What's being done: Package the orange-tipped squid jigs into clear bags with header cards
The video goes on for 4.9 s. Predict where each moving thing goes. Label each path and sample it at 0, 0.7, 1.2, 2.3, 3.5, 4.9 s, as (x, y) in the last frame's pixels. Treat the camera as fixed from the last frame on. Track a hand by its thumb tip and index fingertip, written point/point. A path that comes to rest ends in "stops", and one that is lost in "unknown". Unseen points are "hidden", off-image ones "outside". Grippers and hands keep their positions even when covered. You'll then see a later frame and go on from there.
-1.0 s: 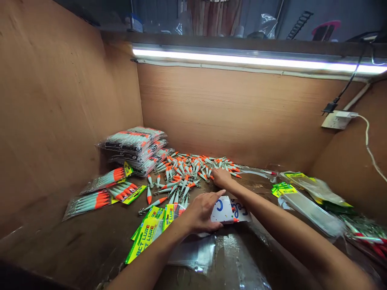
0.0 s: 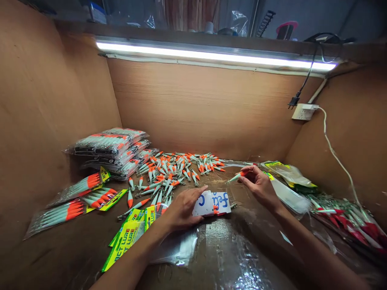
white folded card with blue lettering: (212, 204) (206, 200) (204, 191) (218, 210) (217, 214) (218, 201)
bunch of orange-tipped squid jigs: (216, 211) (220, 211) (208, 192) (222, 215) (223, 216) (219, 192)
orange-tipped squid jig: (236, 176) (230, 193) (225, 207) hidden hidden hidden
left hand: (200, 218)/(208, 187) (202, 213)/(207, 181) (196, 204)/(197, 176) (206, 227)/(212, 189) (211, 230)/(216, 201) (216, 206)/(206, 185)
right hand: (240, 177)/(242, 172) (220, 199)/(215, 200) (226, 208)/(218, 203) (218, 180)/(215, 184) (231, 205)/(229, 205) (229, 204)/(219, 192)

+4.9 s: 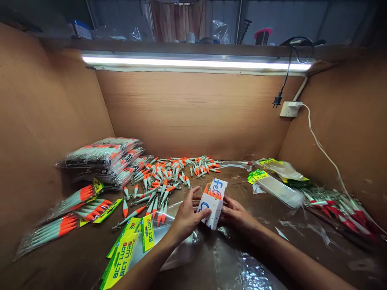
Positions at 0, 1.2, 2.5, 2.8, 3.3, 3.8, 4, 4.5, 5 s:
white folded card with blue lettering: (212, 203) (215, 209) (225, 194) (224, 197) (219, 214) (218, 219) (216, 223) (215, 226) (221, 225)
clear bag with yellow header card: (163, 226) (163, 226) (180, 202) (176, 217) (176, 237) (174, 242) (175, 243) (182, 235) (177, 226)
bunch of orange-tipped squid jigs: (213, 194) (215, 207) (228, 195) (225, 197) (221, 214) (221, 219) (219, 223) (216, 226) (213, 225)
left hand: (210, 209)/(201, 188) (215, 212)/(210, 214) (183, 191)/(187, 190) (187, 197)/(190, 198) (193, 209)/(189, 220) (194, 213)/(198, 214) (197, 215)/(198, 218) (202, 214)/(201, 211) (210, 233)/(207, 234)
right hand: (222, 205)/(214, 194) (210, 231)/(224, 189) (240, 210)/(229, 182) (240, 211)/(226, 184) (243, 225)/(219, 203) (245, 230)/(218, 207) (243, 233)/(215, 210) (241, 236)/(215, 205) (233, 241)/(217, 204)

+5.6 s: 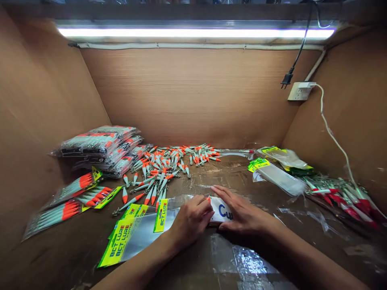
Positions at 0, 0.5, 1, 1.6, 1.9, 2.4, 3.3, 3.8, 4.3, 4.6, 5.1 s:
white folded card with blue lettering: (219, 210) (216, 210) (215, 209) (216, 211) (216, 211) (210, 206) (222, 204) (236, 207) (205, 162) (190, 157) (208, 172)
clear bag with yellow header card: (177, 211) (176, 208) (176, 204) (184, 198) (184, 200) (188, 203) (189, 203) (214, 206) (206, 180) (193, 173) (204, 183)
left hand: (210, 211)/(210, 213) (209, 209)/(207, 212) (203, 209)/(205, 204) (206, 208)/(208, 208) (216, 225)/(214, 212) (203, 219)/(204, 196) (221, 221)/(222, 191) (228, 236)/(232, 198) (220, 177)/(213, 163) (206, 175)/(200, 158) unknown
right hand: (226, 228)/(213, 192) (223, 229)/(212, 190) (222, 228)/(211, 189) (220, 230)/(209, 194) (220, 226)/(209, 200) (221, 221)/(214, 194) (222, 224)/(217, 184) (232, 236)/(239, 174) (245, 191)/(266, 160) (236, 189)/(249, 162) (235, 186)/(245, 161)

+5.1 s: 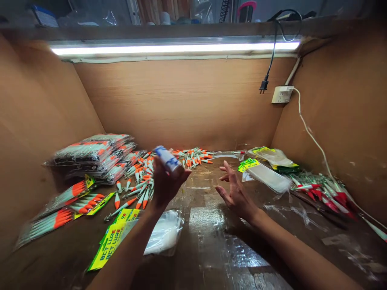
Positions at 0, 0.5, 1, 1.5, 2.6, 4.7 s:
white folded card with blue lettering: (190, 174) (207, 187) (218, 177) (220, 177) (227, 177) (227, 177)
clear bag with yellow header card: (189, 186) (199, 195) (199, 190) (185, 189) (210, 186) (200, 200)
bunch of orange-tipped squid jigs: hidden hidden (200, 189) (184, 183) (210, 183) (200, 199)
right hand: (219, 187)/(227, 163) (217, 199)/(211, 181) (234, 179)/(230, 174) (232, 170)/(236, 161) (208, 195)/(210, 188) (208, 194)/(203, 188)

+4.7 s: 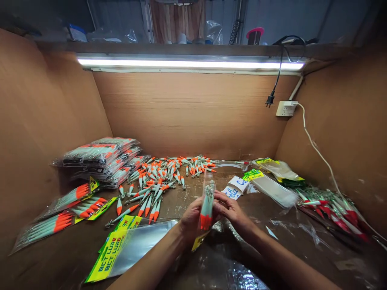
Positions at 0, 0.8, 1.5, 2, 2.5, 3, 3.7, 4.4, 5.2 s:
clear bag with yellow header card: (206, 209) (211, 201) (216, 208) (215, 210) (214, 209) (214, 209) (214, 209) (213, 208) (210, 218)
bunch of orange-tipped squid jigs: (207, 208) (211, 198) (216, 204) (215, 204) (215, 204) (215, 204) (215, 204) (214, 204) (213, 215)
left hand: (213, 197)/(217, 196) (217, 201)/(216, 202) (223, 210)/(221, 207) (222, 209)/(219, 207) (222, 209)/(219, 208) (223, 210)/(218, 206) (221, 210)/(215, 206) (222, 210)/(215, 205) (210, 222)/(212, 209)
right hand: (215, 203)/(209, 197) (226, 192)/(227, 184) (231, 192)/(222, 183) (230, 194)/(224, 183) (230, 196)/(223, 186) (233, 194)/(223, 187) (228, 197)/(224, 189) (230, 196)/(223, 185) (229, 209)/(225, 209)

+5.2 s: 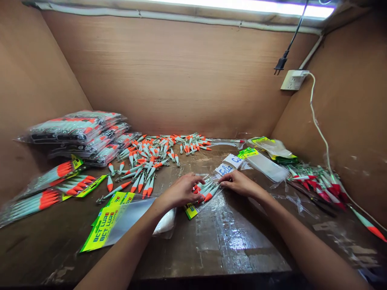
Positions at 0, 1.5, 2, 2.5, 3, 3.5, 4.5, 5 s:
clear bag with yellow header card: (203, 193) (204, 195) (199, 196) (202, 194) (207, 182) (206, 183) (205, 189) (209, 185)
bunch of orange-tipped squid jigs: (206, 190) (209, 192) (203, 194) (204, 188) (206, 179) (205, 181) (206, 186) (209, 183)
left hand: (203, 197)/(205, 185) (214, 180)/(214, 176) (204, 193)/(199, 183) (209, 186)/(203, 182) (208, 177)/(206, 178) (208, 178)/(208, 177) (208, 184)/(208, 183) (210, 179)/(210, 178)
right hand: (222, 185)/(218, 185) (220, 185)/(224, 190) (217, 189)/(218, 192) (220, 172)/(219, 168) (208, 184)/(209, 184) (208, 183)/(213, 185) (210, 185)/(209, 184) (212, 179)/(209, 178)

